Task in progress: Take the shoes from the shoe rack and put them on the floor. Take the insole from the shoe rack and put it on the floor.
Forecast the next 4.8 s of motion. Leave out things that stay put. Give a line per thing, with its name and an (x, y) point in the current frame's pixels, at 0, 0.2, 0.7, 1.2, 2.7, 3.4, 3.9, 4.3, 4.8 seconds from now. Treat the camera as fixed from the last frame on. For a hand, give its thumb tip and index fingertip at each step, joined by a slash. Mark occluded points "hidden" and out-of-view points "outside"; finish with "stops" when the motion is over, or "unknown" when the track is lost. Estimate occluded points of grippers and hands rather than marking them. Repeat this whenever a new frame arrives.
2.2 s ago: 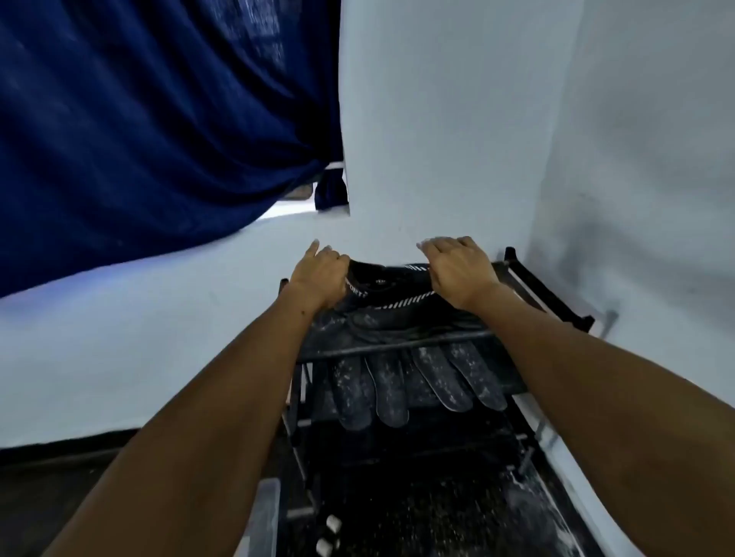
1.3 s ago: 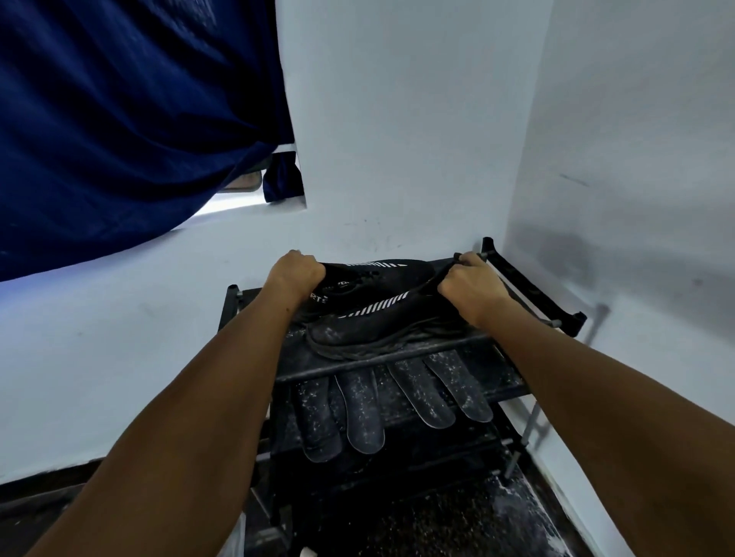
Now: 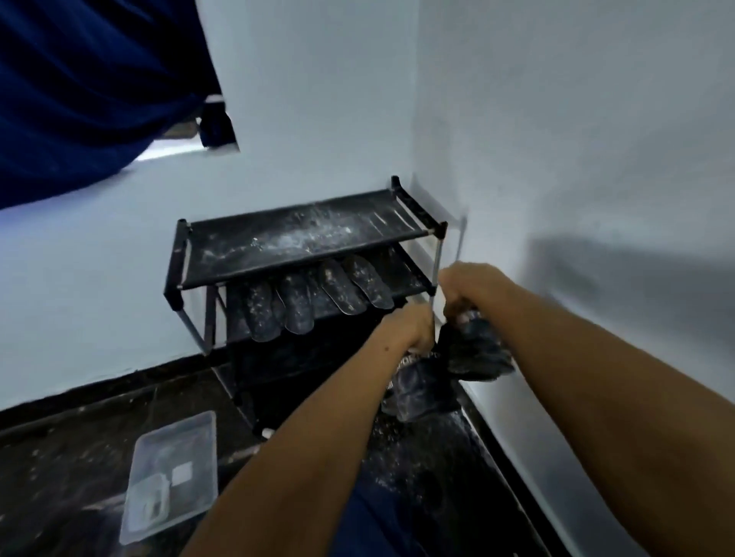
black sneaker with white stripes: (420, 387) (438, 422) (425, 436) (435, 468) (405, 439) stops
black sneaker with white stripes: (477, 348) (480, 393) (459, 421) (468, 448) hidden hidden hidden (454, 439) (454, 439)
dark insole with creased end: (262, 310) (262, 310) (262, 310) (262, 310) (262, 310) (269, 315) (268, 384) (297, 429) (304, 455)
dark dusty insole: (296, 302) (296, 302) (296, 302) (296, 302) (296, 302) (302, 310) (306, 375) (328, 427) (328, 450)
left hand: (425, 340)/(424, 328) (437, 378)/(438, 368) (466, 459)/(464, 459) (480, 522)/(479, 514) (260, 320)/(245, 325) (260, 339)/(263, 331) (257, 408)/(266, 394) (291, 461)/(293, 452) (296, 492)/(300, 484)
right hand: (458, 322)/(459, 307) (466, 355)/(464, 346) (477, 440)/(475, 444) (490, 489)/(492, 494) (304, 309)/(319, 312) (324, 327)/(323, 323) (336, 390)/(323, 388) (357, 444)/(348, 442) (352, 473)/(347, 468)

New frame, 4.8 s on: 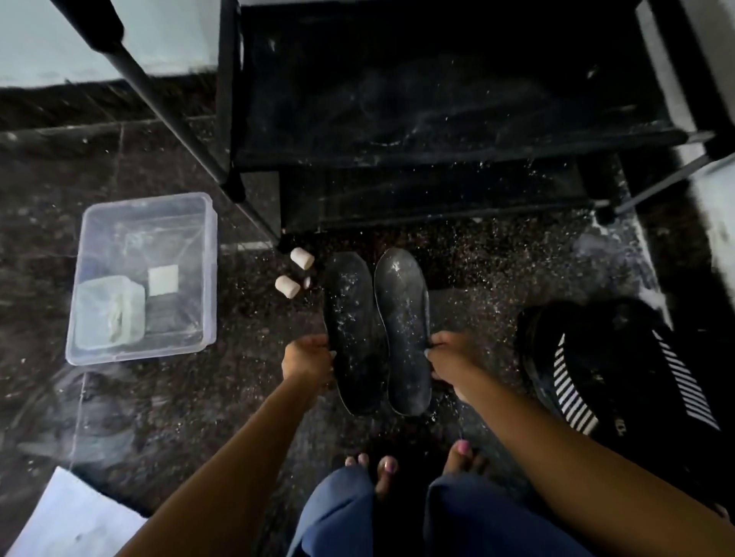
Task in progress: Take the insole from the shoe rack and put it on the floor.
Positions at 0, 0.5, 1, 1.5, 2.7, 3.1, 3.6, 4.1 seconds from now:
dark insole with creased end: (354, 333) (332, 339) (334, 327) stops
dark dusty insole: (404, 331) (384, 335) (385, 319) stops
grey dusty insole: outside outside outside outside outside (519, 236) (453, 344) (443, 345)
grey dusty insole: outside outside outside outside outside (630, 216) (506, 346) (488, 347)
left hand: (329, 357)/(338, 345) (308, 361)/(312, 351) (324, 324)/(320, 319) outside (651, 43)/(655, 7) (501, 290)/(497, 270) (439, 370)/(438, 356) (425, 374)/(423, 360)
right hand: (426, 352)/(421, 346) (403, 364)/(401, 368) (464, 310)/(471, 319) outside outside (666, 298)/(662, 274) (525, 378)/(523, 369) (514, 382)/(509, 380)

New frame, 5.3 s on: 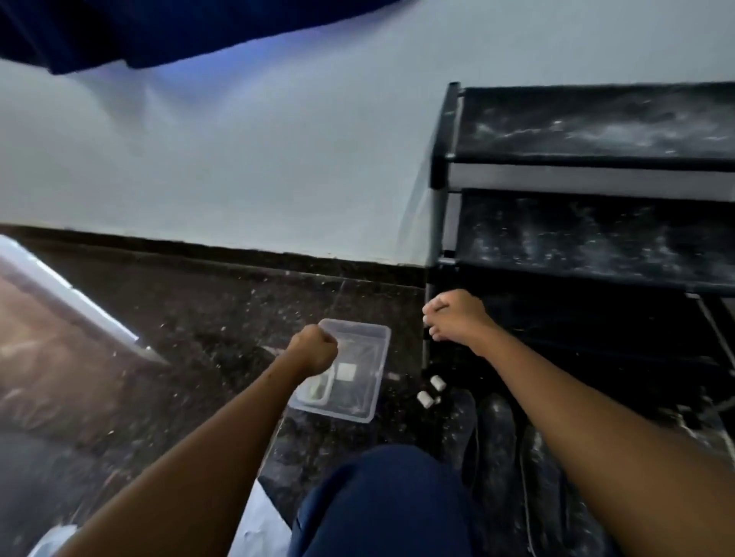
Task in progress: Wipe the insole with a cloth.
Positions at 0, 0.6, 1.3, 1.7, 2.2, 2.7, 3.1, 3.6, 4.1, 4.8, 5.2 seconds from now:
dark insole with creased end: (458, 434) (458, 434) (458, 434) (458, 434) (458, 434) (458, 434) (458, 434) (444, 448) (466, 417) (512, 350) (487, 337)
small white cloth: (316, 388) (316, 388) (302, 386) (305, 369) (387, 341) (482, 387) (457, 433) (450, 456) (478, 412) (551, 348) (525, 347)
left hand: (328, 349)/(331, 356) (287, 385)/(294, 384) (282, 368)/(299, 383) (280, 364)/(305, 376) (362, 312)/(386, 352) (432, 361)/(431, 376) (424, 420)/(420, 425) (427, 448)/(418, 450) (438, 403)/(446, 408) (467, 268)/(515, 296) (446, 241)/(515, 269)
right hand: (429, 319)/(424, 321) (325, 375)/(322, 379) (305, 400)/(303, 399) (303, 371)/(302, 374) (377, 339)/(392, 337) (480, 392)/(481, 392) (451, 423)/(457, 435) (442, 446)/(446, 462) (479, 413)/(483, 412) (550, 359)/(551, 348) (522, 362)/(524, 359)

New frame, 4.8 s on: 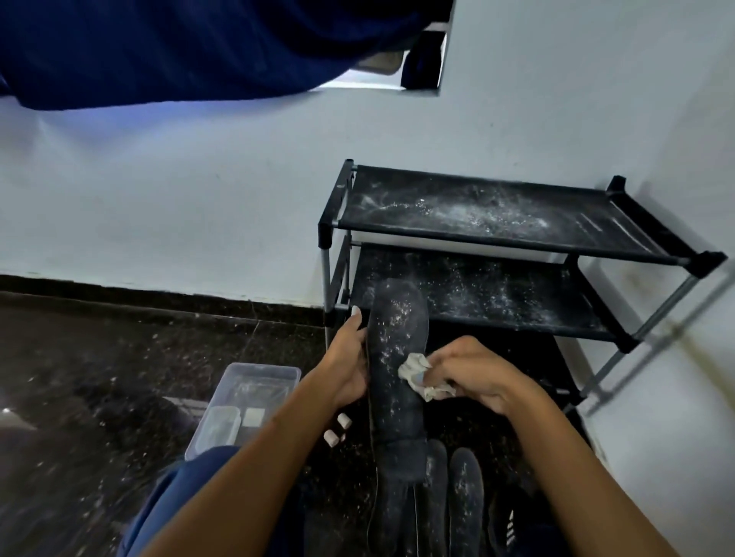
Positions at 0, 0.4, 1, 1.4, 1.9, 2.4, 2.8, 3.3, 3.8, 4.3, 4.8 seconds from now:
dark insole with creased end: (397, 379) (376, 368) (360, 365) (363, 374) (357, 382) (353, 381) (342, 385) (335, 388) stops
small white cloth: (421, 376) (400, 375) (392, 313) (360, 296) (351, 303) (349, 291) (316, 312) (342, 279) (318, 301) (346, 280) (313, 302)
left hand: (360, 310)/(399, 333) (343, 287)/(398, 311) (307, 287)/(374, 305) (320, 289)/(375, 307) (323, 294)/(374, 316) (320, 294)/(371, 316) (307, 294)/(353, 320) (314, 293)/(370, 326) (304, 294)/(365, 322) (308, 293)/(372, 331) (302, 292)/(359, 312)
right hand: (418, 385)/(418, 376) (396, 388)/(396, 386) (390, 315)/(393, 304) (354, 298)/(355, 292) (349, 305)/(346, 298) (350, 296)/(343, 291) (314, 317)/(307, 306) (345, 285)/(335, 274) (327, 304)/(311, 297) (355, 283)/(345, 277) (330, 312)/(314, 301)

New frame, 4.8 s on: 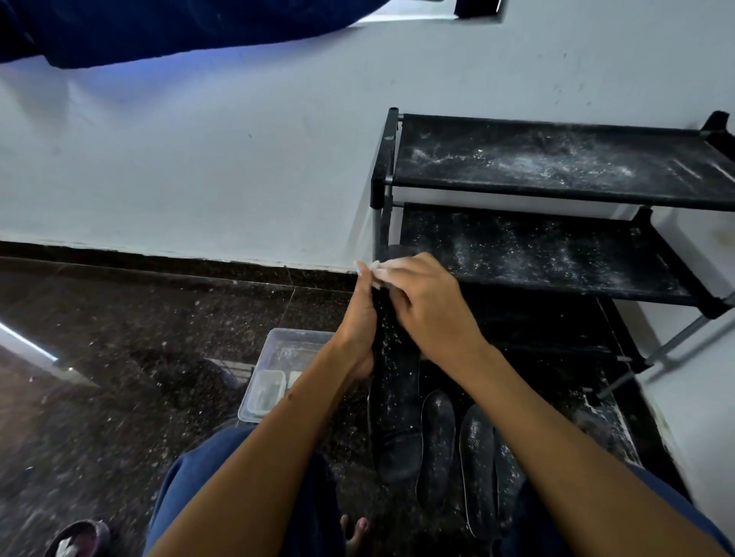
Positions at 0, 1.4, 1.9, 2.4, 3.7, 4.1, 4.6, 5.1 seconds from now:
dark insole with creased end: (396, 368) (396, 356) (390, 351) (395, 352) (400, 347) (393, 342) stops
small white cloth: (377, 272) (382, 291) (387, 271) (402, 239) (396, 268) (378, 293) (383, 291) (391, 275)
right hand: (395, 284)/(377, 272) (383, 298)/(381, 293) (394, 277)/(386, 271) (414, 257)/(405, 242) (398, 274)/(395, 262) (384, 305)/(376, 295) (388, 301)/(378, 284) (397, 286)/(389, 270)

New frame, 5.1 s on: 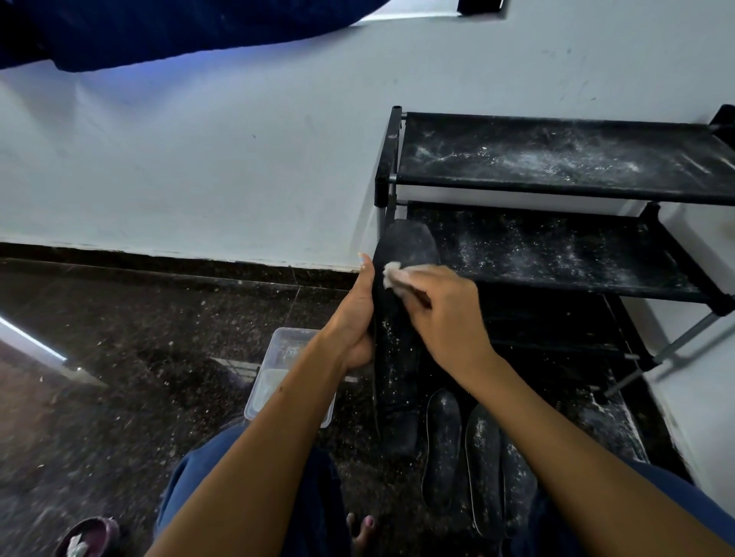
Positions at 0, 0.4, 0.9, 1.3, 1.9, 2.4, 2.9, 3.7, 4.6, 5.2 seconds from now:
dark insole with creased end: (400, 339) (393, 332) (398, 322) (392, 318) (392, 320) (391, 319) (399, 322) (399, 324) (382, 307) (386, 310)
small white cloth: (393, 274) (380, 292) (393, 276) (382, 300) (381, 303) (388, 288) (421, 262) (398, 272) (362, 321) (394, 279)
left hand: (366, 254)/(422, 286) (356, 252)/(415, 287) (378, 260)/(425, 293) (366, 252)/(420, 285) (366, 252)/(418, 282) (364, 253)/(416, 281) (376, 259)/(432, 286) (376, 256)/(423, 282) (350, 249)/(406, 269) (369, 249)/(413, 275)
right hand: (399, 286)/(391, 269) (389, 305)/(378, 298) (401, 289)/(397, 274) (388, 314)/(381, 310) (394, 313)/(382, 309) (393, 299)/(392, 298) (428, 269)/(422, 265) (402, 276)/(404, 262) (374, 323)/(364, 313) (396, 286)/(392, 277)

